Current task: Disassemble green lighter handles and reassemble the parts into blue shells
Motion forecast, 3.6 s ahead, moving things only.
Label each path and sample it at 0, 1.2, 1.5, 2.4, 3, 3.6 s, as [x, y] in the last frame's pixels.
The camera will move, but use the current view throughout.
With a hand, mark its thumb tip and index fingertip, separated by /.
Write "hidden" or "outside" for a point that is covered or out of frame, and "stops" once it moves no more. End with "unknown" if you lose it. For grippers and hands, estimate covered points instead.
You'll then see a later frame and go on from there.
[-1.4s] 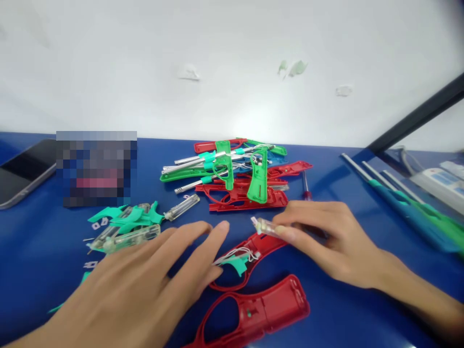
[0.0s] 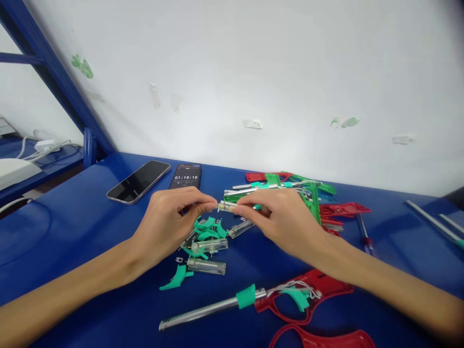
clear gas cartridge: [231, 207] [237, 218] stops
metal nozzle tube with green collar and wires: [216, 308] [216, 308] [216, 308] [199, 283] [216, 248] [189, 188]
red lighter shell half with inner mounts: [308, 290] [308, 290] [307, 292] [309, 287] [298, 288] [302, 278]
green plastic trigger: [297, 297] [297, 297] [297, 297] [297, 297] [292, 262] hidden
small white valve clip: [218, 206] [218, 218] [218, 208] stops
left hand: [212, 201]/[216, 209] [213, 209]/[218, 216] [239, 265]/[250, 256] [266, 291]/[278, 285] [275, 252]/[274, 257] [201, 179]/[197, 197]
right hand: [230, 207]/[237, 216] [295, 245]/[283, 243] [319, 297]/[305, 274] [310, 302]/[297, 273] [312, 301]/[298, 269] [306, 292]/[296, 269]

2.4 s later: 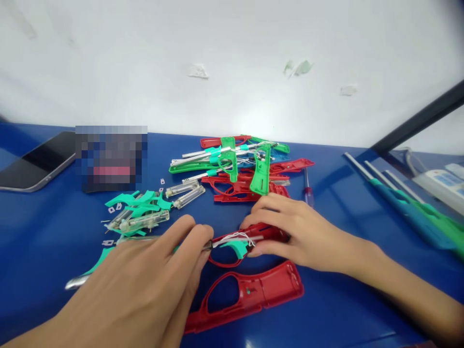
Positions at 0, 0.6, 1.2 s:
metal nozzle tube with green collar and wires: [138, 263] [155, 225] [106, 161]
green plastic trigger: [237, 248] [231, 223] hidden
left hand: [193, 257]/[212, 247] [202, 217]/[205, 222] [89, 141]/[99, 168]

